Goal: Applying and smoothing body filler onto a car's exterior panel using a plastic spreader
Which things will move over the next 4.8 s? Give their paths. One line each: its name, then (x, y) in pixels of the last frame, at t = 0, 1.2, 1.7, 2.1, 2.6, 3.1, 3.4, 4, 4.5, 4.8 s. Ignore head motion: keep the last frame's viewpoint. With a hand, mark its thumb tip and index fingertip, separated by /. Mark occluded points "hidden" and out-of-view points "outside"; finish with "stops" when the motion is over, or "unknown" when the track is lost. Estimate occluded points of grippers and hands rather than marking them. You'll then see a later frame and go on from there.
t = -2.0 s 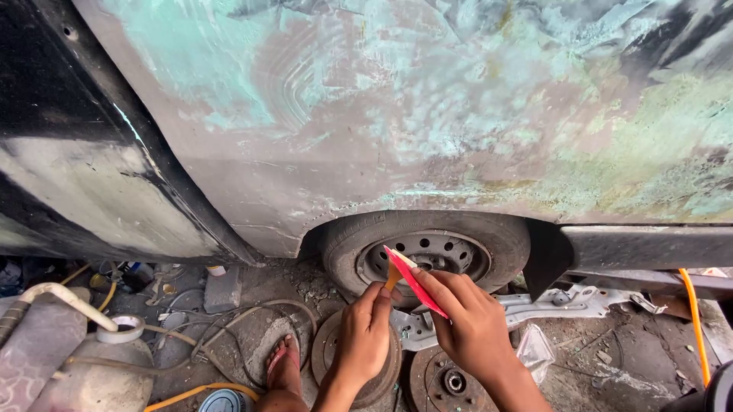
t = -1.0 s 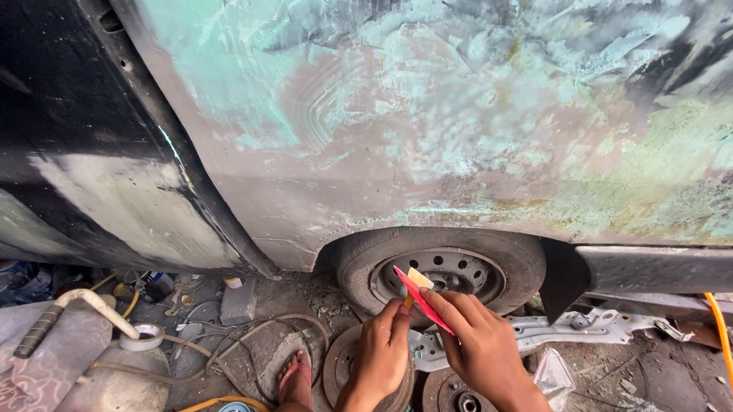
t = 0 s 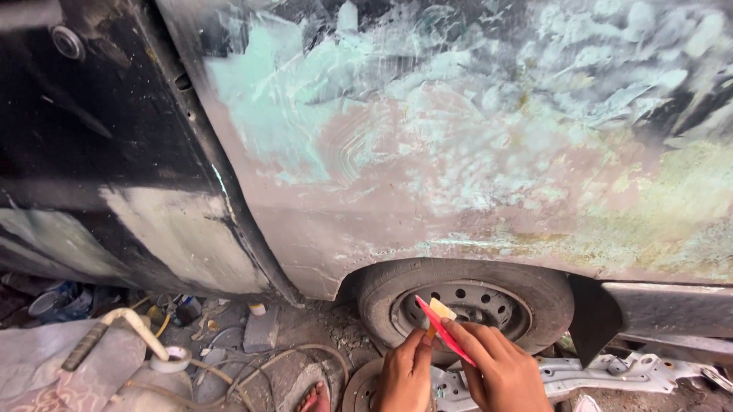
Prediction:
red plastic spreader: (442, 330) (442, 331) (435, 335) (446, 333) (506, 260) (623, 144) (503, 210) (526, 170) (516, 112) (506, 187)
small yellow putty knife: (439, 314) (438, 315) (434, 313) (434, 304) (403, 306) (415, 309) (416, 310) (411, 306) (411, 310) (409, 312)
left hand: (426, 340)/(435, 341) (423, 340)/(434, 348) (420, 338)/(431, 351) (425, 341)/(439, 341) (391, 327)/(407, 339) (401, 328)/(419, 341) (400, 330)/(419, 341) (398, 322)/(415, 336) (398, 326)/(416, 338) (393, 328)/(413, 342)
right hand: (466, 352)/(446, 322) (466, 355)/(446, 322) (461, 349)/(438, 321) (456, 338)/(437, 315) (526, 273)/(508, 251) (496, 115)/(490, 117) (461, 195)/(456, 188) (499, 149)/(476, 146) (474, 98)/(466, 109) (464, 171)/(452, 167)

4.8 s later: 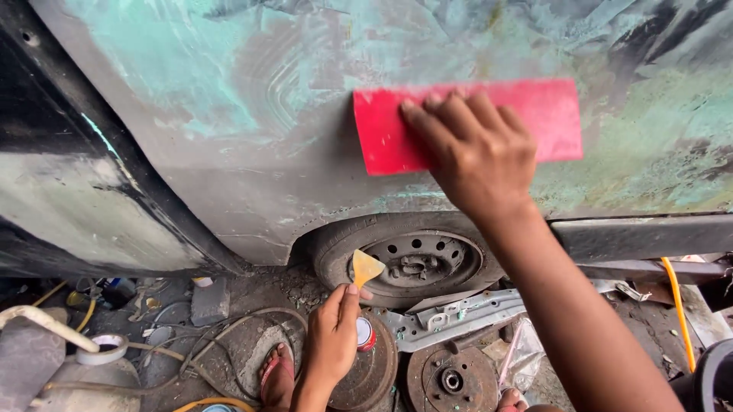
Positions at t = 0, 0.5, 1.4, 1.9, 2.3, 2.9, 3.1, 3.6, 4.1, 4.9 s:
red plastic spreader: (467, 126) (472, 180) (433, 101) (446, 187) (559, 11) (557, 11) (567, 45) (522, 152) (510, 152) (625, 95)
small yellow putty knife: (364, 271) (361, 274) (370, 269) (363, 271) (375, 268) (390, 269) (394, 271) (393, 273) (375, 270) (373, 269)
left hand: (349, 290)/(371, 301) (347, 293)/(366, 304) (354, 286)/(375, 298) (350, 288)/(369, 299) (361, 283)/(379, 295) (375, 286)/(393, 298) (379, 287)/(398, 300) (379, 289)/(397, 302) (361, 288)/(377, 300) (360, 287)/(376, 298)
right hand: (419, 108)/(405, 104) (441, 175)/(408, 159) (388, 82)/(369, 74) (412, 187)/(393, 173) outside/(471, 18) (538, 7)/(509, 24) (541, 11)/(514, 29) (487, 130)/(472, 132) (516, 150)/(487, 134) (609, 72)/(637, 67)

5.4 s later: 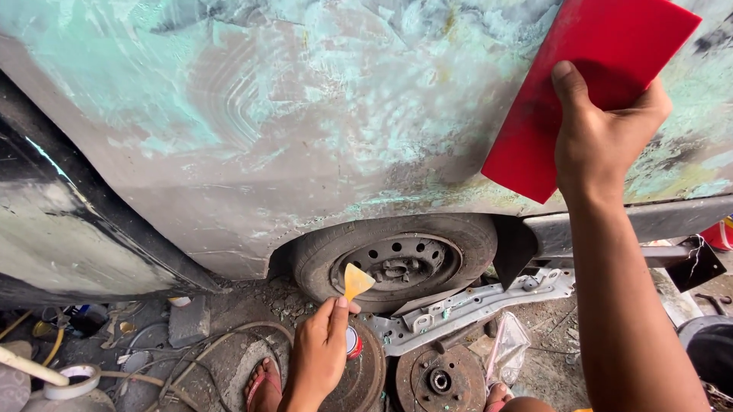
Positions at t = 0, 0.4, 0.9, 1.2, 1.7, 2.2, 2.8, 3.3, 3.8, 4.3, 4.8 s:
red plastic spreader: (586, 89) (593, 79) (527, 52) (445, 194) (432, 307) (426, 306) (416, 294) (391, 320) (395, 316) (416, 294) (439, 289)
small yellow putty knife: (355, 284) (365, 285) (365, 287) (352, 282) (351, 280) (355, 283) (357, 285) (349, 279) (354, 280) (366, 301) (366, 292)
left hand: (341, 302)/(358, 315) (351, 302)/(368, 316) (353, 304)/(369, 313) (339, 300)/(355, 310) (336, 298)/(361, 310) (338, 301)/(364, 314) (345, 305)/(370, 311) (356, 326)/(358, 301) (352, 326)/(357, 302) (362, 316)/(374, 324) (353, 313)/(366, 316)
right hand: (560, 64)/(589, 67) (562, 58)/(593, 63) outside/(532, 10) (428, 195)/(435, 183) (414, 297)/(420, 288) (415, 285)/(421, 286) (409, 288)/(409, 265) (386, 332)/(351, 308) (389, 325)/(356, 301) (422, 302)/(384, 270) (447, 263)/(449, 259)

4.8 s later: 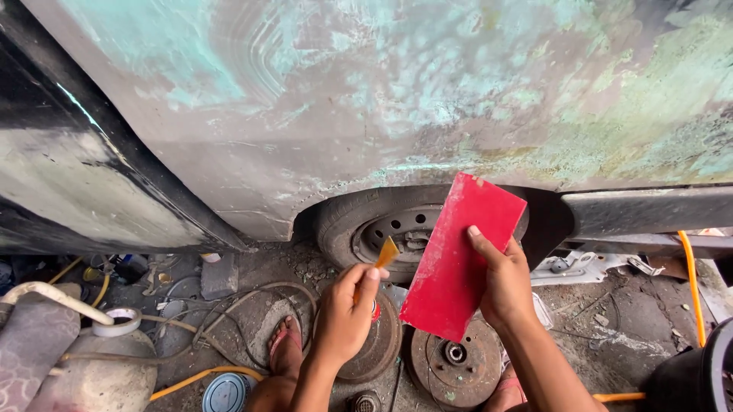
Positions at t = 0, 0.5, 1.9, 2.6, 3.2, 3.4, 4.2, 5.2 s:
red plastic spreader: (463, 256) (458, 256) (419, 295) (449, 290) (435, 296) (430, 299) (431, 284) (419, 266)
small yellow putty knife: (386, 254) (404, 274) (363, 251) (426, 296) (394, 275) (384, 271) (352, 242) (361, 243)
left hand: (372, 274)/(386, 278) (390, 287)/(394, 310) (354, 266)/(367, 287) (411, 300)/(403, 331) (383, 284)/(382, 313) (373, 280)/(374, 311) (341, 268)/(347, 259) (355, 267)/(360, 269)
right hand: (473, 230)/(476, 226) (466, 232)/(465, 230) (408, 270)/(416, 278) (459, 231)/(439, 255) (427, 252)/(429, 251) (419, 258)/(421, 255) (423, 251)/(432, 247) (426, 276)/(440, 280)

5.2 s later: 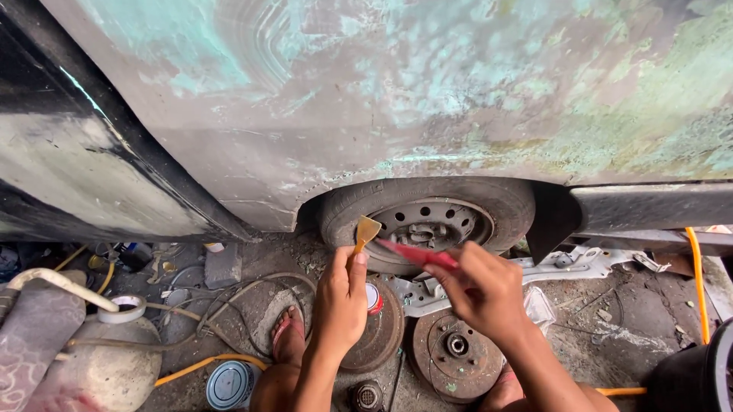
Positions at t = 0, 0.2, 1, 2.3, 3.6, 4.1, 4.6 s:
red plastic spreader: (424, 257) (435, 254) (423, 239) (419, 284) (490, 237) outside (438, 60)
small yellow putty knife: (365, 233) (365, 237) (363, 238) (366, 229) (349, 232) (350, 230) (352, 226)
left hand: (359, 258)/(364, 260) (364, 260)/(364, 267) (364, 263)/(367, 256) (379, 273)/(373, 241) (366, 256)/(378, 251) (359, 248)/(376, 233) (360, 248)/(374, 239)
right hand: (431, 268)/(445, 272) (429, 255)/(438, 258) (433, 250)/(437, 241) (416, 303)/(370, 271) (514, 221)/(524, 210) (541, 9)/outside (409, 31)/(357, 11)

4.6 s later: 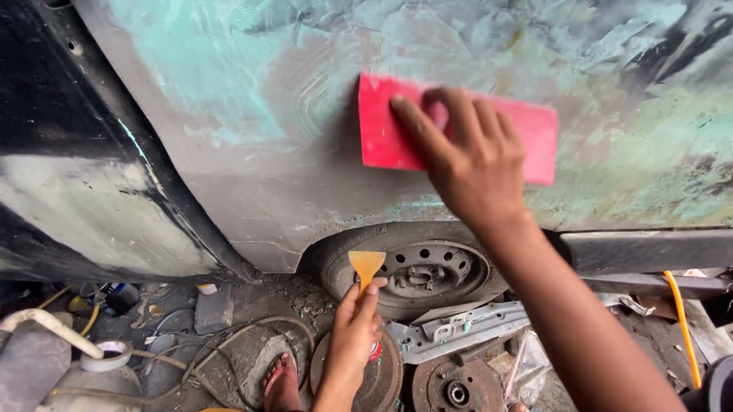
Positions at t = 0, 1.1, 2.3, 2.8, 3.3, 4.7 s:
red plastic spreader: (458, 129) (498, 63) (435, 271) (469, 206) (531, 89) (475, 190)
small yellow putty knife: (366, 268) (353, 275) (357, 275) (376, 262) (351, 261) (360, 276)
left hand: (375, 289)/(387, 281) (358, 297)/(374, 294) (354, 300)/(372, 291) (371, 286)/(388, 279) (346, 285)/(365, 283) (356, 302)/(376, 296)
right hand: (432, 105)/(397, 92) (473, 47)/(440, 20) (463, 287)/(431, 262) unknown

